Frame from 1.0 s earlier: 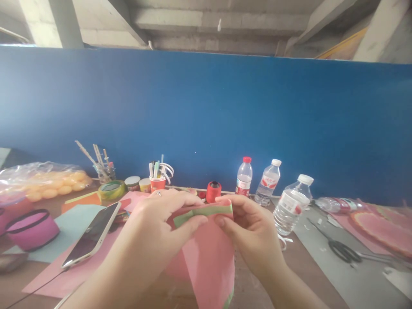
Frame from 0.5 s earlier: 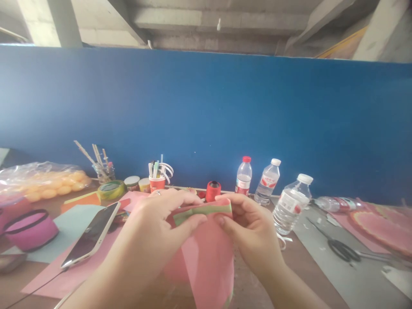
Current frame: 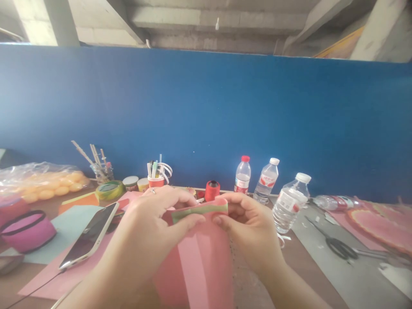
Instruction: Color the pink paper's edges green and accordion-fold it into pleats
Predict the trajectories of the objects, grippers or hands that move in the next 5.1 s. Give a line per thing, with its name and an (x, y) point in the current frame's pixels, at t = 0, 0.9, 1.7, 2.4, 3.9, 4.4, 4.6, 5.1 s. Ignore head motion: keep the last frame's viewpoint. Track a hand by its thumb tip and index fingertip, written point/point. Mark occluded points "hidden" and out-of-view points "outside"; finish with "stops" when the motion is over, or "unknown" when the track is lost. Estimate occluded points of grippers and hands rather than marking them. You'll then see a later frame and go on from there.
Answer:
pink paper with green edges: (201, 256) (203, 257) (203, 257) (207, 256) (165, 247) (158, 251) (157, 252) (156, 249)
left hand: (198, 214)/(194, 211) (203, 217)/(198, 214) (201, 217)/(198, 215) (197, 205)/(196, 212) (177, 190)/(172, 194) (176, 196)/(167, 201) stops
right hand: (213, 218)/(216, 200) (216, 216)/(213, 214) (216, 218)/(215, 216) (209, 220)/(203, 219) (213, 242)/(210, 254) (201, 245)/(200, 256) (202, 249)/(203, 257) (202, 248)/(203, 254)

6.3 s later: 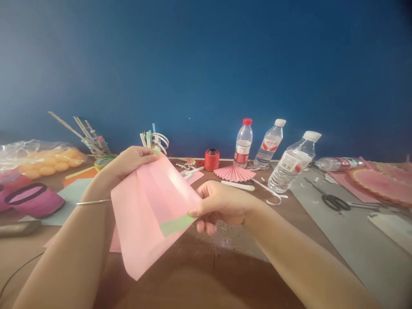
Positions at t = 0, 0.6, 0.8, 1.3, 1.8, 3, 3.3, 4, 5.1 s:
pink paper with green edges: (151, 211) (188, 216) (202, 239) (206, 242) (205, 246) (205, 238) (204, 238) (207, 215) (210, 209)
left hand: (165, 158)/(160, 163) (169, 184)/(165, 187) (178, 211)/(168, 222) (173, 216)/(176, 203) (180, 225)/(199, 218) (171, 231)/(183, 213) (172, 220)/(182, 210) (166, 246)/(179, 241) (179, 226)/(192, 226)
right hand: (193, 217)/(195, 220) (232, 211)/(236, 214) (244, 221)/(251, 223) (246, 215)/(238, 212) (219, 223)/(205, 218) (243, 228)/(241, 208) (235, 215)/(228, 205) (247, 242)/(244, 241) (225, 228)/(222, 232)

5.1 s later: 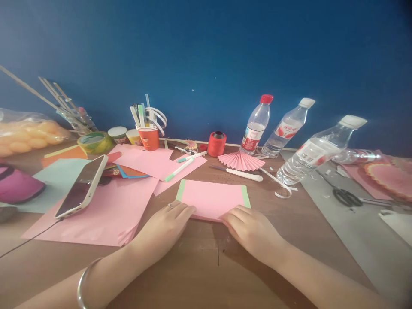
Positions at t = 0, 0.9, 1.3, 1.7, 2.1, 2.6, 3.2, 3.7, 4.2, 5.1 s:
pink paper with green edges: (212, 200) (210, 199) (208, 198) (213, 202) (214, 199) (220, 205) (229, 195) (230, 209) (228, 209) (220, 240)
left hand: (178, 219)/(192, 218) (187, 216)/(201, 215) (192, 187)/(195, 195) (196, 163)/(196, 178) (188, 165)/(187, 169) (207, 173)/(205, 184) (197, 163)/(197, 165) (199, 169)/(196, 177) (192, 171)/(198, 173) (200, 182)/(200, 190)
right hand: (230, 222)/(226, 225) (229, 217)/(221, 217) (227, 190)/(227, 197) (237, 166)/(225, 174) (242, 165)/(242, 182) (232, 170)/(227, 185) (242, 153)/(234, 159) (236, 156)/(223, 157) (233, 159)/(224, 160) (208, 192)/(212, 204)

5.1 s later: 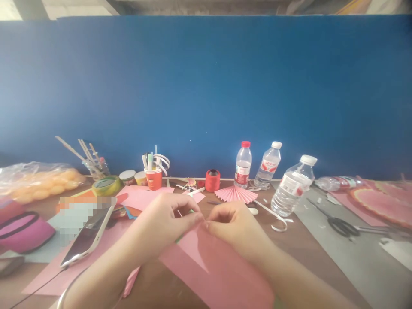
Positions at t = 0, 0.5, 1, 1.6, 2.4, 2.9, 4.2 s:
pink paper with green edges: (216, 268) (207, 247) (202, 221) (204, 231) (199, 244) (191, 242) (192, 206)
left hand: (199, 217)/(199, 224) (182, 196)/(179, 203) (179, 197)/(179, 188) (198, 211)/(199, 220) (201, 213)/(202, 226) (194, 207)/(191, 220) (158, 170)/(179, 174)
right hand: (205, 225)/(208, 235) (228, 215)/(226, 225) (236, 209)/(235, 218) (220, 211)/(217, 216) (215, 217)/(208, 223) (231, 199)/(230, 206) (229, 191)/(226, 192)

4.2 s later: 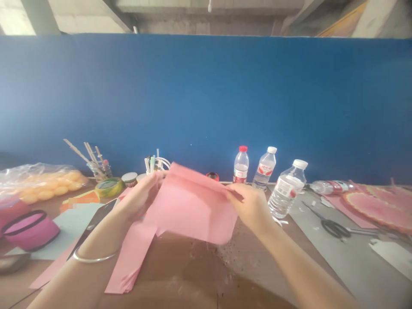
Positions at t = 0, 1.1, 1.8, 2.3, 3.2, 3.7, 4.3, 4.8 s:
pink paper with green edges: (193, 204) (204, 188) (198, 204) (213, 242) (214, 234) (215, 234) stops
left hand: (163, 171)/(181, 176) (171, 189)/(169, 189) (174, 191)/(178, 192) (186, 279)/(204, 252) (180, 260)/(186, 264) (183, 294)/(202, 287) outside/(199, 286) outside/(200, 287)
right hand: (227, 191)/(224, 193) (241, 179)/(239, 185) (241, 199)/(232, 199) (239, 269)/(236, 271) (209, 273)/(212, 276) (210, 271)/(213, 274) (207, 269)/(211, 273) (207, 268)/(211, 270)

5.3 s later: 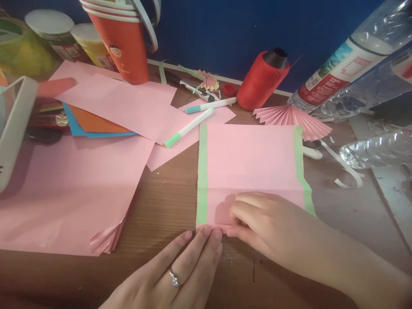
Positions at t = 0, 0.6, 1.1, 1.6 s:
left hand: (208, 290)/(220, 251) (206, 292)/(220, 251) (204, 292)/(219, 249) (200, 295)/(213, 250)
right hand: (229, 227)/(242, 231) (237, 222)/(248, 232) (239, 222)/(247, 232) (232, 224)/(234, 229)

